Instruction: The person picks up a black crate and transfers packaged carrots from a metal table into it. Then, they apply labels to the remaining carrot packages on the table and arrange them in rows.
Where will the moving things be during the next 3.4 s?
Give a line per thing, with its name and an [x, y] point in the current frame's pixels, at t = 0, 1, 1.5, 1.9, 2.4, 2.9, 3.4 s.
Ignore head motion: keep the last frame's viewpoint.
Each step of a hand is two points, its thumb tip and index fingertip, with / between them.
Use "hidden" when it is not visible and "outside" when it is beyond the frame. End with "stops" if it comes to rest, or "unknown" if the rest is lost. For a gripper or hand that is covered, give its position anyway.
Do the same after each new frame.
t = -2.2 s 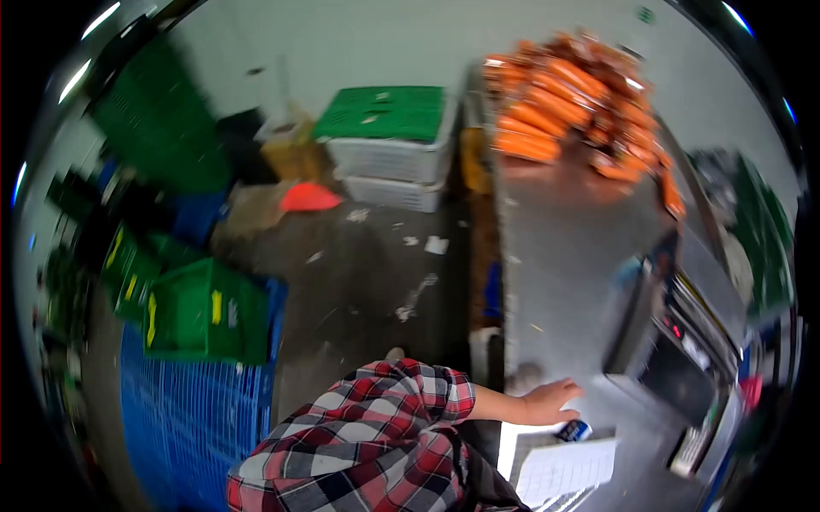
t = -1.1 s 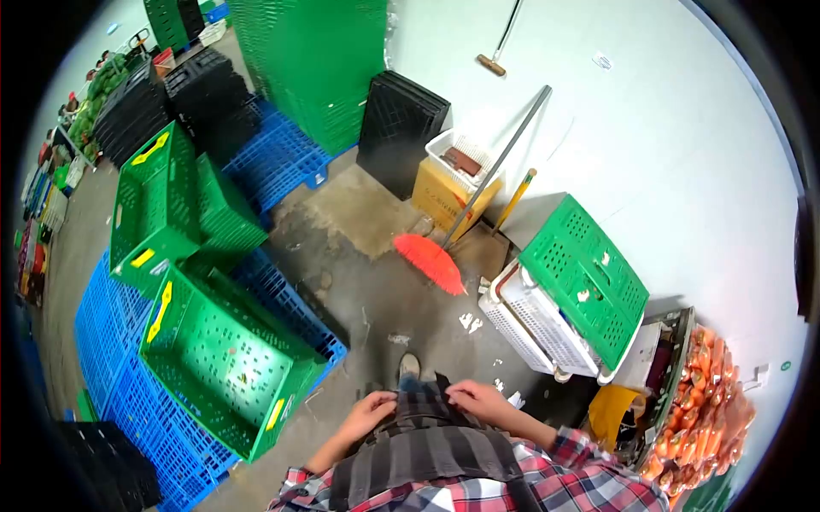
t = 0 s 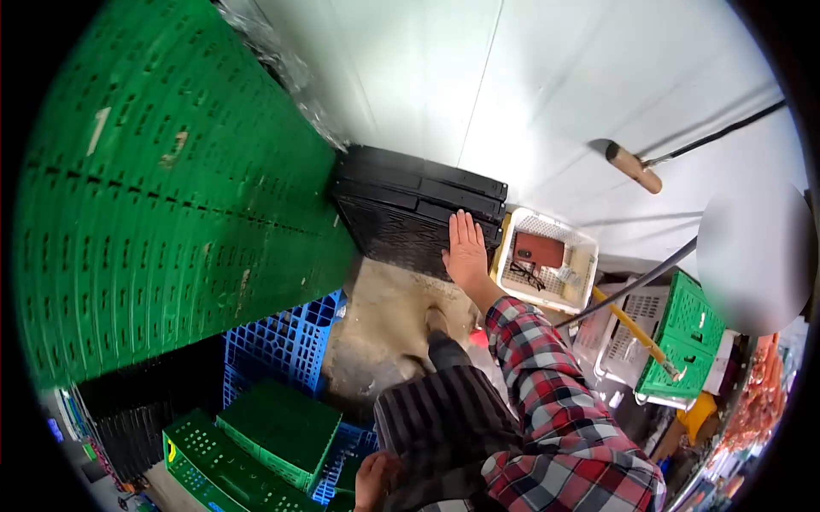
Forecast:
black folding crate: [410, 237] [469, 405] [559, 493] [553, 477] [572, 482] [574, 486] [590, 485]
left hand: [383, 455]/[387, 450] [391, 421]/[391, 421] [499, 502]/[496, 497] [539, 485]/[538, 473] [595, 472]/[581, 468] [605, 481]/[599, 471] [621, 473]/[629, 465]
right hand: [448, 253]/[455, 219] [487, 474]/[506, 464] [563, 511]/outside [563, 486]/[553, 492] [589, 510]/outside outside outside

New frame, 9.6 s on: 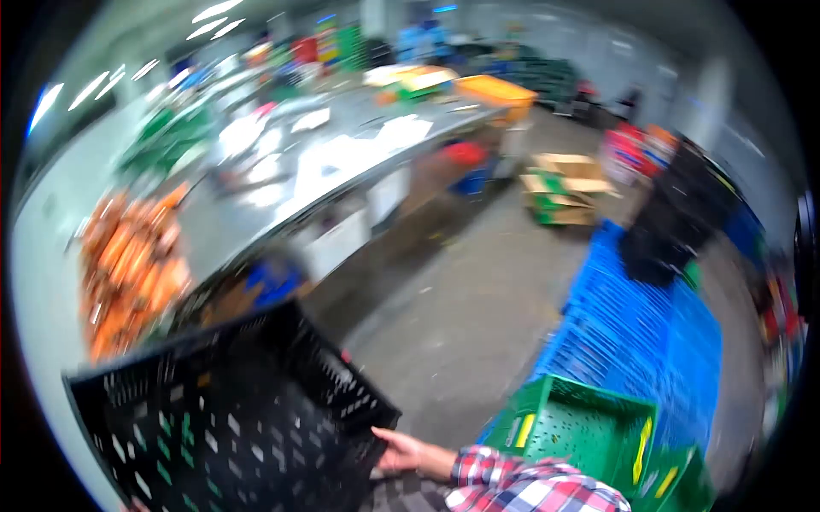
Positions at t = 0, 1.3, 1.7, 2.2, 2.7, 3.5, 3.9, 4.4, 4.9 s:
black folding crate: hidden [137, 417] [89, 304] [89, 304] [89, 304] [124, 444] [121, 447] [135, 457] [135, 457]
wrapped carrot pack: hidden [80, 300] [85, 266] [72, 258] [141, 428] stops
wrapped carrot pack: hidden [98, 209] [98, 204] [112, 197] [103, 245] [158, 440] [160, 454] [156, 446] [141, 443]
wrapped carrot pack: hidden hidden hidden hidden hidden hidden hidden [75, 254] [95, 244]

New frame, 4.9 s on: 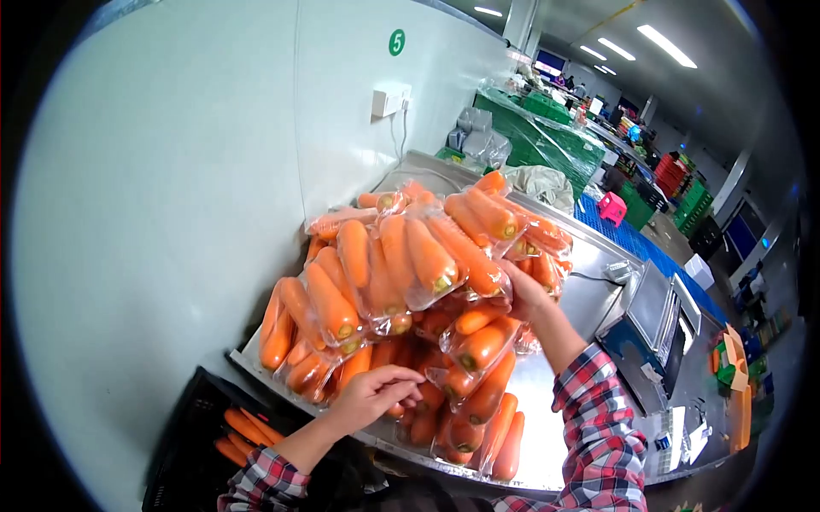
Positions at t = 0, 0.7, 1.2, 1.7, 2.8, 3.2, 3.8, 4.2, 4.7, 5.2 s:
wrapped carrot pack: [464, 253] [492, 283] [261, 433] [231, 486] [218, 477] [218, 477] [218, 477] [240, 476] [206, 475] [218, 478]
wrapped carrot pack: [484, 215] [484, 215] [468, 214] [485, 194] [223, 500] stops
wrapped carrot pack: hidden hidden hidden [465, 229] [432, 251] [422, 240] [234, 502] outside outside outside
wrapped carrot pack: hidden hidden hidden hidden hidden hidden hidden hidden [327, 306] [367, 268]
left hand: [405, 386]/[415, 379] [462, 363]/[469, 345] [227, 428]/[260, 410] [228, 478]/[224, 479] [207, 491]/[207, 486] [218, 494]/[204, 495] [202, 510]/[210, 498] outside [209, 500]/[193, 496] [275, 501]/[253, 480]
right hand: [497, 259]/[480, 271] [529, 312]/[503, 294] [484, 211]/[491, 192] [489, 195]/[494, 165] [418, 243]/[436, 232] [445, 228]/[456, 229] [237, 495]/[237, 495] [270, 500]/[271, 500] [234, 437]/[225, 426] [346, 269]/[365, 225]

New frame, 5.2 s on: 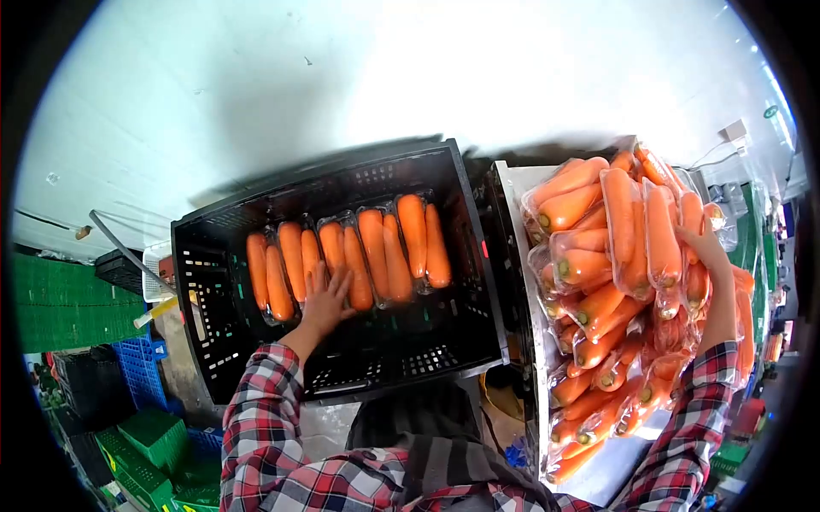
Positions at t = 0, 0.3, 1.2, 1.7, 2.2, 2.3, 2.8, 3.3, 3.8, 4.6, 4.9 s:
wrapped carrot pack: [694, 250] [698, 242] [230, 294] [238, 282] [241, 286] [244, 285] [250, 295] [256, 306] [264, 319] stops
wrapped carrot pack: hidden hidden hidden hidden hidden hidden [704, 392] [696, 392] [584, 504] [560, 487] [560, 487]
wrapped carrot pack: hidden hidden hidden hidden hidden hidden [632, 409] [641, 420] outside outside outside
wrapped carrot pack: hidden hidden hidden hidden hidden hidden [595, 426] [595, 426] [595, 426] [630, 429] [625, 446]
wrapped carrot pack: [577, 461] [577, 461] [577, 461] [577, 461] [577, 461] [577, 461] [577, 461] [577, 461] [577, 461] [599, 470] [597, 478]
left hand: [357, 319]/[361, 283] [355, 315]/[372, 292] [233, 272]/[209, 259] [240, 258]/[224, 238] [256, 236]/[249, 225] [254, 225]/[247, 216] [670, 390]/[683, 350] [707, 398]/[695, 383] outside/[588, 500] [580, 470]/[601, 439] [584, 468]/[591, 440]
right hand: [682, 230]/[704, 214] [691, 226]/[704, 208] [299, 376]/[285, 342] [324, 390]/[319, 367] [445, 396]/[451, 372] [551, 422]/[561, 409] [656, 417]/[638, 407] [658, 422]/[646, 410] outside [629, 443]/[610, 439] [624, 466]/[615, 451]

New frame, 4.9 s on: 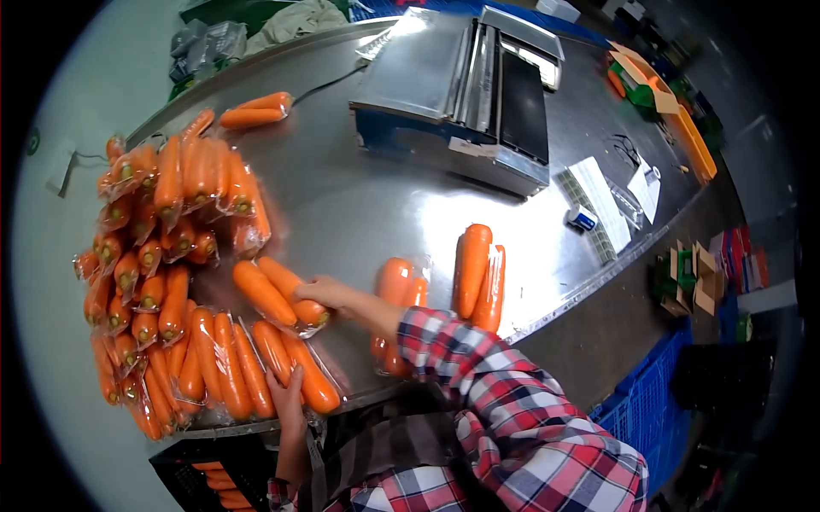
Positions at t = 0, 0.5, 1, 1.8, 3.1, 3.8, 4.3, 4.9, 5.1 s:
wrapped carrot pack: [398, 314] [410, 311] [423, 290] [423, 290] hidden hidden hidden hidden hidden
wrapped carrot pack: [279, 294] [534, 273] [522, 250] [527, 245] stops
wrapped carrot pack: [296, 366] [364, 308] [342, 333] [342, 333] [342, 333] [342, 333] [342, 333] [342, 333] hidden
wrapped carrot pack: [220, 362] [220, 362] [220, 362] [221, 361] [391, 315] stops
wrapped carrot pack: [254, 371] [254, 371] [254, 371] [261, 388] [292, 351] stops
wrapped carrot pack: hidden hidden hidden hidden [104, 180] [116, 172] [267, 243] [314, 230] [314, 230]
wrapped carrot pack: hidden hidden hidden hidden [173, 176] [172, 170] [347, 186] [316, 157] hidden
left hand: [299, 369]/[275, 355] [363, 320]/[336, 295] [350, 342]/[319, 323] [212, 400]/[214, 404] [155, 271]/[153, 261] [109, 182]/[118, 175] [257, 290]/[261, 276] [233, 250]/[219, 255] [244, 231]/[230, 224]
right hand: [297, 298]/[300, 293] [545, 295]/[550, 282] [521, 269]/[526, 249] [216, 355]/[228, 338] [191, 162]/[207, 170] [150, 194]/[166, 160] [369, 199]/[373, 181] [191, 168]/[218, 153] [178, 175]/[204, 159]

